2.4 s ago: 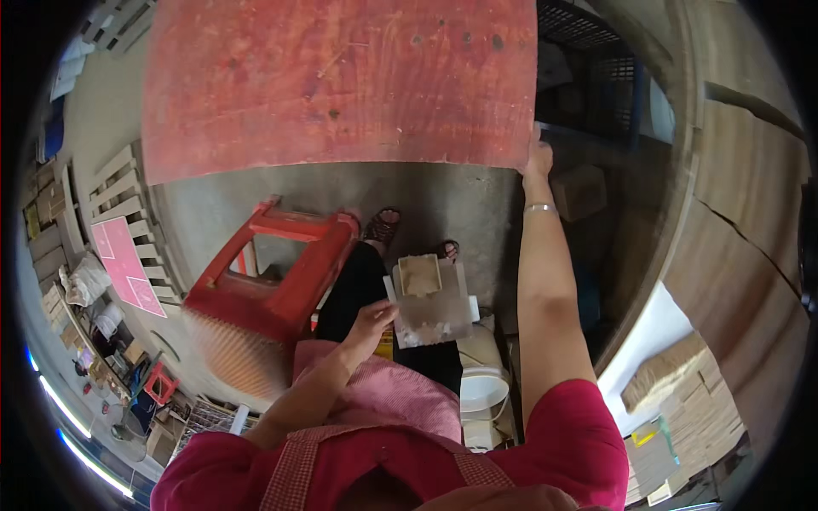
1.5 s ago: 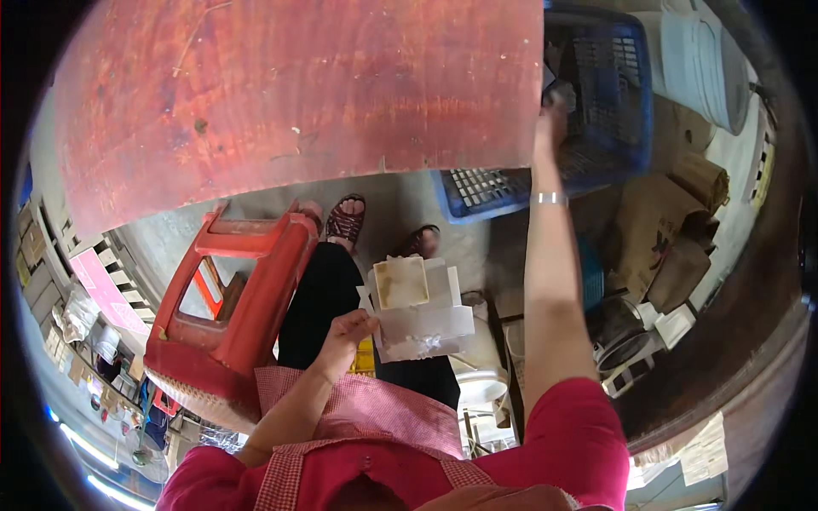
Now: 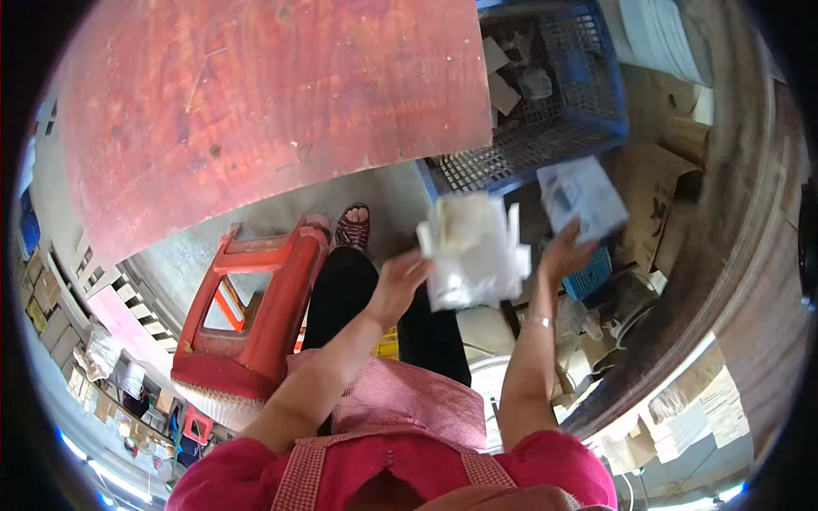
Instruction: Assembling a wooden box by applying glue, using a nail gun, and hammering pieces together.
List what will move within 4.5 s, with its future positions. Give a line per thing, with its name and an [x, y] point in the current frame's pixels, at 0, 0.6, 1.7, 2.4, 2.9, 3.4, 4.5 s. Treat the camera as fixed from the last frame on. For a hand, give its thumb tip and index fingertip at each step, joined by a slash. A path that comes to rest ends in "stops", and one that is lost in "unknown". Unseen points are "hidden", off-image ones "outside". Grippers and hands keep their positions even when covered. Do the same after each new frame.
glue-stained flattened cardboard: [473, 250] [508, 88] hidden hidden hidden hidden hidden
F15 staple box outer sleeve: [582, 198] [490, 330] [657, 485] [615, 456] [634, 419] [647, 391] [655, 401]
white cardboard staple box tray: hidden hidden outside [647, 483] [662, 450] [652, 409] [674, 467]
left hand: [429, 263]/[436, 262] [490, 348]/[482, 319] [673, 480]/[678, 460] [610, 457]/[610, 446] [631, 421]/[626, 422] [632, 367]/[623, 371] [649, 431]/[652, 420]
right hand: [573, 218]/[591, 223] [451, 346]/[470, 329] [614, 491]/[615, 484] [591, 468]/[587, 462] [616, 431]/[607, 430] [633, 402]/[626, 401] [628, 390]/[621, 389]

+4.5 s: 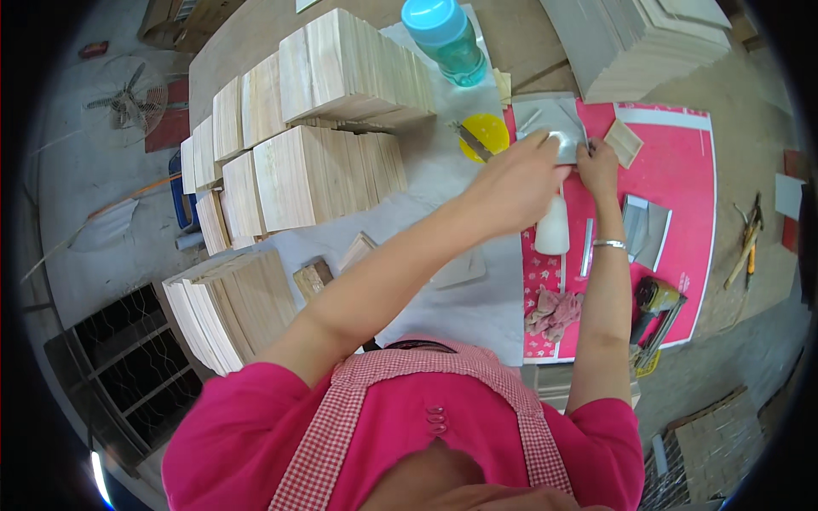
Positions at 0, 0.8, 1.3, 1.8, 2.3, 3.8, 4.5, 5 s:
F15 staple box outer sleeve: [550, 124] [558, 127] [553, 124] [554, 127] [553, 134] [545, 131] [576, 132] [652, 154]
left hand: [558, 174]/[557, 150] [542, 144]/[536, 107] [540, 156]/[530, 112] [545, 160]/[532, 109] [539, 172]/[537, 109] [524, 200]/[530, 176] [534, 210]/[539, 194] [566, 153]/[565, 127]
right hand: [579, 143]/[580, 152] [577, 149]/[579, 151] [565, 148]/[578, 143] [532, 216]/[560, 206] [549, 227]/[574, 216] [561, 190]/[571, 179] [603, 159]/[608, 167] [666, 201]/[662, 204]

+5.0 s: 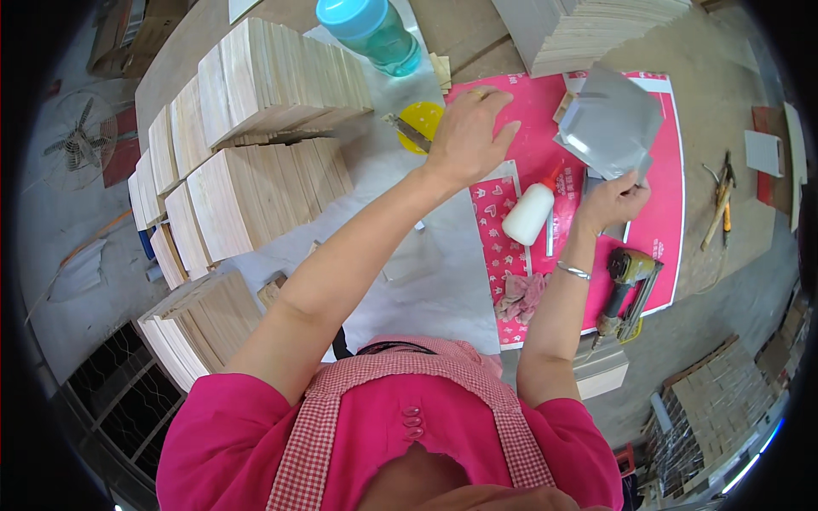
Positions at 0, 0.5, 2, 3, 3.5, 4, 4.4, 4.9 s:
F15 staple box outer sleeve: [611, 121] [541, 151] [514, 160] [541, 147] [513, 192] [509, 189] [547, 161] [488, 104]
left hand: [516, 131]/[512, 104] [510, 174]/[520, 150] [483, 162]/[475, 139] [501, 169]/[520, 132] [490, 162]/[496, 145] [481, 143]/[480, 136] [510, 140]/[505, 131] [471, 161]/[470, 148]
right hand: [631, 168]/[627, 171] [601, 171]/[613, 150] [548, 173]/[559, 165] [539, 165]/[574, 130] [550, 162]/[563, 166] [573, 167]/[579, 164] [555, 204]/[550, 194] [477, 140]/[479, 110]

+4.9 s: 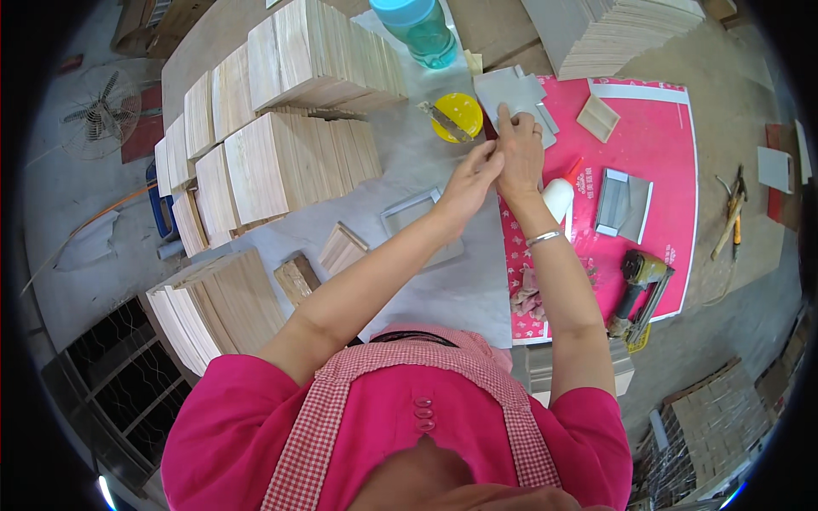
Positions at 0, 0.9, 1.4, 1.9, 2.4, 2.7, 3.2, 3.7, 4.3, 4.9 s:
F15 staple box outer sleeve: [515, 102] [521, 108] [528, 114] [534, 111] [535, 115] [534, 116] [518, 115] stops
small wooden tray piece: [597, 118] [597, 118] [597, 118] [597, 118] [597, 118] [597, 118] [597, 118] [590, 108] [567, 122] [561, 125]
left hand: [498, 153]/[496, 143] [531, 165]/[521, 127] [533, 160]/[515, 113] [536, 158]/[513, 90] [537, 163]/[514, 91] unknown
right hand: [503, 135]/[506, 107] [549, 112]/[568, 100] [562, 121]/[570, 117] [565, 120]/[567, 119] [567, 119]/[564, 119] [562, 107]/[565, 116] [549, 108]/[559, 111] [591, 109]/[609, 104] [555, 128]/[583, 107] [550, 137]/[581, 111]

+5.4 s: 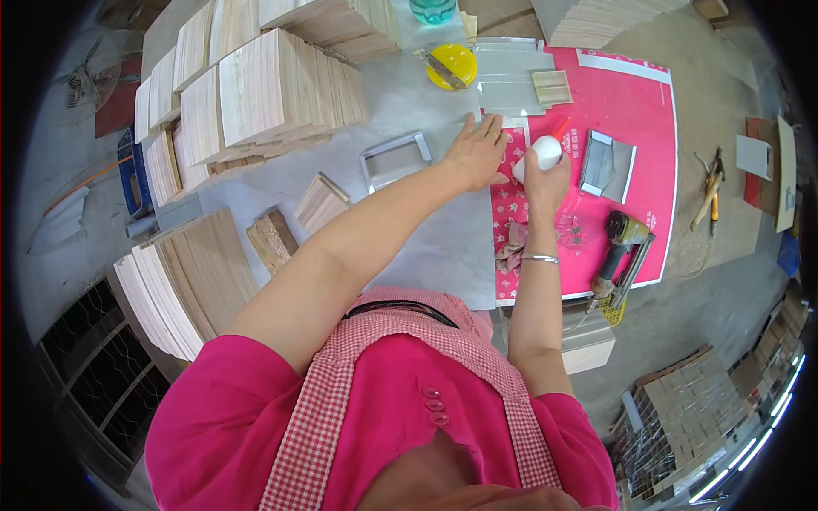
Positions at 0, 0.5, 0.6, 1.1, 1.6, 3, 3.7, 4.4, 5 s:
white glue bottle with red nozzle: [543, 155] [515, 152] [516, 158] stops
red plastic stool: hidden hidden hidden hidden hidden [437, 379] [425, 359] [435, 353] hidden
left hand: [501, 178]/[501, 133] [465, 226]/[470, 191] [445, 247]/[450, 216] [405, 306]/[417, 288] [361, 301]/[362, 278] [412, 293]/[437, 268] [410, 292]/[436, 274] [411, 310]/[436, 287] [426, 310]/[446, 291]
right hand: [527, 153]/[562, 156] [504, 163]/[531, 145] [515, 164]/[543, 148] [444, 285]/[450, 278] [419, 195]/[419, 190] [441, 359]/[447, 359] [437, 352]/[458, 354] [436, 335]/[462, 330] [447, 298]/[463, 292]

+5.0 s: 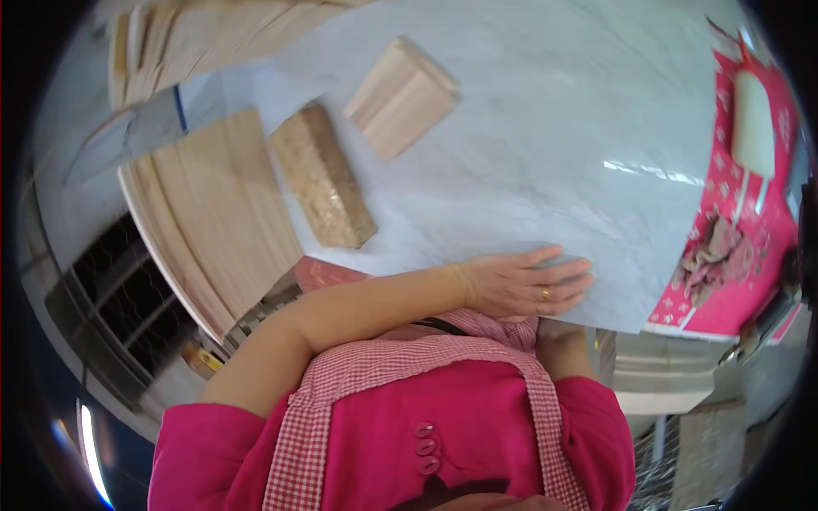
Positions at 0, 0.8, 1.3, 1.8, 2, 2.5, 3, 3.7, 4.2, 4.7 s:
tape-wrapped brown brick: [322, 176] [322, 176] [322, 176] [322, 176] [322, 176] [316, 163] [287, 200] [281, 218] stops
small stack of thin wooden boards: [400, 97] [400, 97] [400, 97] [400, 97] [400, 97] [400, 97] [400, 97] [477, 89] [448, 208] [448, 180]
left hand: [535, 306]/[578, 290] [545, 283]/[561, 275] [503, 292]/[507, 284] [410, 282]/[410, 284] [372, 276]/[355, 268] [356, 203]/[312, 163] [298, 226]/[279, 202] [382, 277]/[336, 256] [482, 221]/[455, 148] [478, 184]/[470, 136]
right hand: [541, 271]/[561, 267] [603, 218]/[603, 211] [600, 241]/[601, 234] [609, 292]/[609, 285] [627, 279]/[630, 280] [460, 239]/[472, 241] [430, 226]/[436, 218] [502, 123]/[494, 41] [460, 236]/[442, 199] [460, 207]/[427, 181]

